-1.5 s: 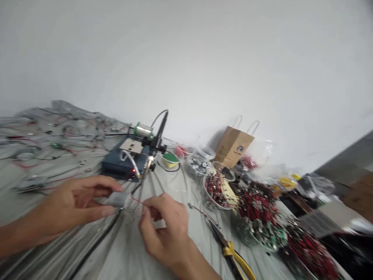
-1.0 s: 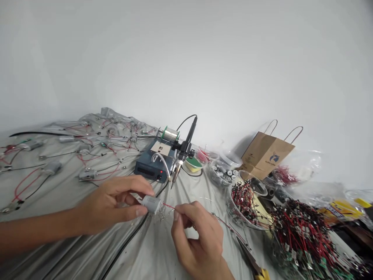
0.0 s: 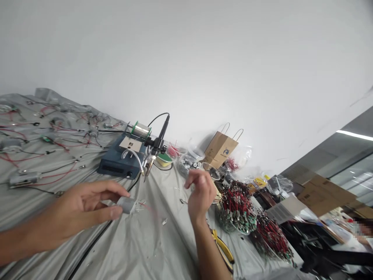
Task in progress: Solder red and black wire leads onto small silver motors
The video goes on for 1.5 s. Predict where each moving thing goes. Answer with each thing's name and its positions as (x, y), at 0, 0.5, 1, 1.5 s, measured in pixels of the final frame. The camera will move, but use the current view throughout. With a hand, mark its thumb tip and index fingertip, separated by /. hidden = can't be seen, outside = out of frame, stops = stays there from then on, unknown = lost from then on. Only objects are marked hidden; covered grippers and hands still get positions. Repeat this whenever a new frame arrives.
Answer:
small silver motor: (124, 213) (124, 224) stops
red wire lead with small board: (149, 214) (154, 230) (157, 213) (156, 209)
right hand: (199, 177)/(187, 174) (181, 163)/(183, 160) (194, 159)/(196, 157) (204, 171)/(208, 169)

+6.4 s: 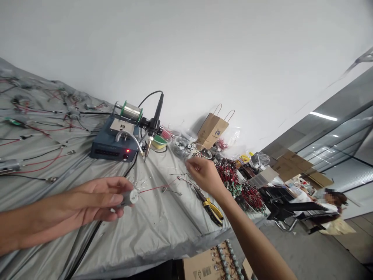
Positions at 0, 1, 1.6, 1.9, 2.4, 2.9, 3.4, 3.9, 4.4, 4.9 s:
small silver motor: (130, 198) (128, 178) (132, 168) (135, 166) stops
red wire lead with small board: (153, 189) (149, 181) (152, 170) (155, 171) (152, 168) (149, 166) stops
black wire lead: (184, 161) (170, 156) (161, 151) (161, 155) (153, 162) stops
left hand: (123, 196)/(129, 187) (131, 180)/(131, 173) (136, 170)/(134, 163) (138, 167)/(136, 160) (137, 165)/(135, 160) stops
right hand: (184, 164)/(181, 167) (172, 159)/(172, 162) (163, 155)/(162, 152) (164, 157)/(163, 157) (159, 167)/(154, 163) (155, 167)/(152, 164) stops

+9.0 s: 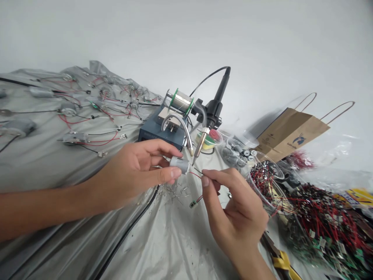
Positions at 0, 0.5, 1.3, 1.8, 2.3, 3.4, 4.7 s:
small silver motor: (180, 165) (180, 165) (180, 165) (180, 165) (180, 166) (177, 175) (177, 189)
red wire lead with small board: (197, 175) (197, 175) (197, 175) (196, 175) (196, 176) (195, 184) (201, 197)
black wire lead: (199, 171) (199, 170) (199, 170) (198, 170) (198, 170) (197, 179) (204, 195)
left hand: (185, 170)/(183, 158) (185, 169)/(183, 159) (184, 170)/(183, 158) (184, 170)/(183, 158) (183, 170)/(181, 158) (179, 180)/(179, 165) (173, 199)/(180, 178)
right hand: (206, 180)/(201, 175) (206, 178)/(202, 172) (205, 177)/(201, 172) (205, 176)/(200, 171) (205, 177)/(199, 172) (206, 185)/(201, 182) (213, 202)/(205, 198)

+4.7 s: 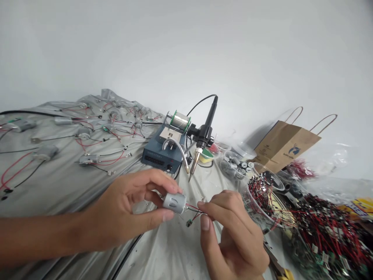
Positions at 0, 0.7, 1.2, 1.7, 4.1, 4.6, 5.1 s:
small silver motor: (175, 203) (177, 209) (175, 232) (171, 243) hidden hidden hidden
black wire lead: (197, 208) (203, 213) hidden hidden hidden hidden hidden
left hand: (172, 213)/(177, 193) (169, 212)/(179, 208) (166, 229)/(181, 233) (170, 245)/(172, 249) unknown
right hand: (206, 215)/(197, 210) (213, 210)/(206, 206) (193, 222)/(185, 232) (189, 227)/(183, 244) (189, 230)/(183, 231) (164, 224)/(180, 218) (194, 216)/(193, 224)

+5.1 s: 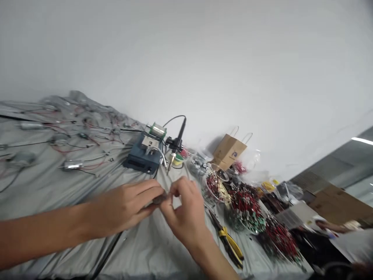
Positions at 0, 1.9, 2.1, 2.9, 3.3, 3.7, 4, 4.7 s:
small silver motor: hidden hidden (167, 219) (150, 217) (146, 228) (175, 239) (181, 235) (179, 232)
red wire lead with small board: hidden (192, 214) (181, 202) (161, 197) (155, 206) (183, 217) (192, 217) (191, 220)
black wire lead: hidden hidden (170, 194) (146, 194) (140, 199) (175, 210) (183, 207) (185, 211)
right hand: (169, 192)/(169, 196) (190, 243)/(187, 221) (181, 232)/(179, 225) (163, 229)/(163, 226) (167, 251)/(166, 238) (187, 250)/(182, 252) (194, 241)/(187, 236) (194, 238)/(189, 241)

